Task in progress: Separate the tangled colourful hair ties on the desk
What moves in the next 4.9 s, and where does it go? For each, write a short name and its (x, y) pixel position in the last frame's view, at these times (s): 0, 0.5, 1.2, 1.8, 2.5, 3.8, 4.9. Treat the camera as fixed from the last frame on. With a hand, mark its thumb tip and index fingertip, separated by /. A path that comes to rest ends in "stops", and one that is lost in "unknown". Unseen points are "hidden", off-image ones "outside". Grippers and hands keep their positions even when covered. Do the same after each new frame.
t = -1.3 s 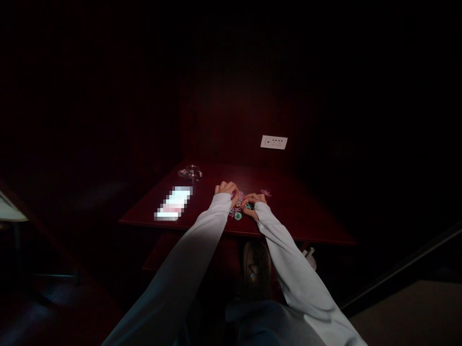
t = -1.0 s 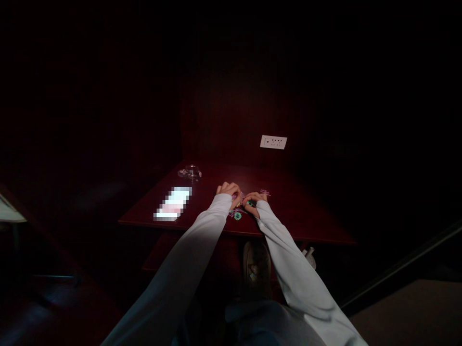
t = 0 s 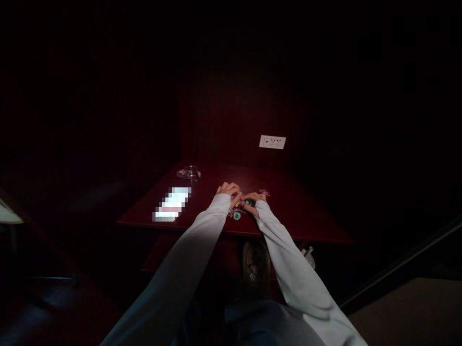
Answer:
pink hair tie: hidden hidden hidden (242, 198) (243, 198) (255, 191) hidden
left hand: (239, 194)/(239, 197) (239, 194)/(239, 197) (238, 192)/(239, 196) (238, 192)/(239, 196) (238, 193)/(239, 196) (232, 186)/(233, 189) (233, 186)/(234, 191)
right hand: (239, 202)/(240, 202) (239, 200)/(240, 202) (239, 200)/(240, 203) (241, 199)/(240, 201) (240, 197)/(241, 201) (254, 187)/(247, 199) (236, 198)/(236, 203)

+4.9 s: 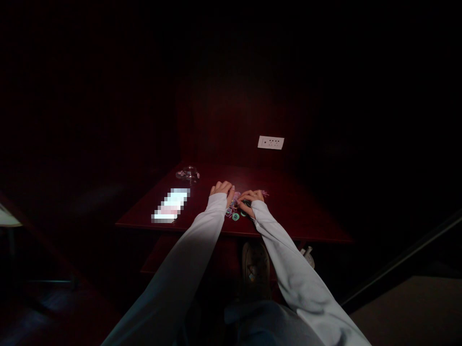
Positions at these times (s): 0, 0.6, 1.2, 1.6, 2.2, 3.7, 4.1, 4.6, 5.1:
pink hair tie: hidden hidden (239, 199) (240, 196) (268, 192) hidden hidden hidden hidden
left hand: (232, 187)/(233, 191) (232, 188)/(234, 191) (237, 195)/(237, 200) (237, 194)/(237, 199) (235, 192)/(236, 194) (230, 186)/(232, 190) stops
right hand: (235, 199)/(235, 203) (233, 205)/(234, 206) (237, 201)/(237, 203) (239, 195)/(237, 200) (270, 186)/(268, 193) (237, 200)/(233, 210) (232, 207)/(230, 204) (232, 212)/(230, 207) (234, 211)/(232, 208)

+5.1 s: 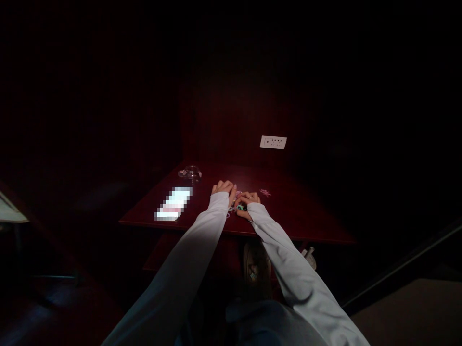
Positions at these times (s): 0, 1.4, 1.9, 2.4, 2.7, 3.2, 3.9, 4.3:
pink hair tie: hidden (242, 197) (243, 196) (245, 194) (249, 191) (269, 192) hidden hidden
left hand: (234, 186)/(236, 192) (239, 194)/(238, 198) (240, 194)/(239, 198) (239, 194)/(240, 198) (239, 194)/(239, 197) (236, 190)/(238, 193) (232, 186)/(233, 190) (232, 186)/(234, 191)
right hand: (236, 210)/(234, 207) (241, 198)/(241, 199) (241, 194)/(243, 200) (243, 191)/(246, 198) (250, 187)/(251, 195) (270, 184)/(271, 192) (236, 202)/(237, 203) (235, 205)/(237, 205)

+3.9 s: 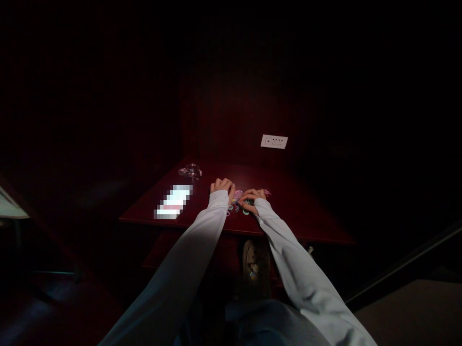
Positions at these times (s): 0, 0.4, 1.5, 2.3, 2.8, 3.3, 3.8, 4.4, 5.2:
pink hair tie: hidden hidden hidden hidden hidden hidden (243, 196) (244, 195) (269, 192)
left hand: (232, 185)/(234, 189) (233, 185)/(234, 189) (233, 185)/(235, 190) (242, 197)/(238, 201) (241, 197)/(239, 200) (239, 195)/(241, 197) stops
right hand: (237, 201)/(237, 202) (236, 204)/(237, 204) (241, 207)/(236, 204) (244, 198)/(243, 199) (242, 194)/(244, 197) (243, 197)/(243, 197) (242, 197)/(241, 200) (243, 193)/(243, 199) (271, 189)/(270, 191)

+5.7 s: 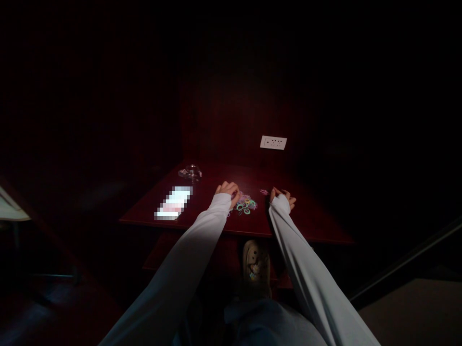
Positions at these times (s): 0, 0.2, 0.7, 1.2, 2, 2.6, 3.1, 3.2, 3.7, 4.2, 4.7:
left hand: (236, 193)/(238, 195) (232, 189)/(234, 190) (227, 186)/(228, 188) (243, 200)/(246, 195) (243, 200)/(243, 202) (243, 200)/(243, 201) (243, 200)/(242, 201) (243, 200)/(242, 200) (244, 204)/(245, 200) (244, 202)/(243, 204) (243, 200)/(242, 203)
right hand: (273, 190)/(272, 188) (275, 186)/(269, 190) (255, 182)/(253, 203) (262, 177)/(255, 198) (258, 189)/(255, 203) unknown

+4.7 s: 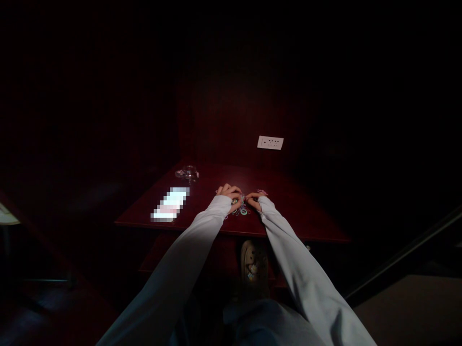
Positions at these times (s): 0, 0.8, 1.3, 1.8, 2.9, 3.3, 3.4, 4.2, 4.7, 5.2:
pink hair tie: hidden (244, 198) (244, 198) (243, 198) (269, 192) (265, 191) (261, 192) hidden hidden hidden
left hand: (240, 200)/(239, 203) (240, 200)/(239, 203) (239, 200)/(240, 201) (239, 198)/(241, 199) (236, 194)/(239, 193) (236, 192)/(239, 193) (236, 190)/(239, 192) (236, 190)/(238, 193) (233, 186)/(236, 190) (216, 178)/(224, 184)
right hand: (246, 199)/(245, 201) (246, 203)/(245, 202) (246, 198)/(247, 198) (244, 200)/(245, 199) (271, 186)/(270, 192) (265, 186)/(267, 194) (266, 183)/(262, 198) (253, 186)/(252, 202) (246, 189)/(247, 209) unknown

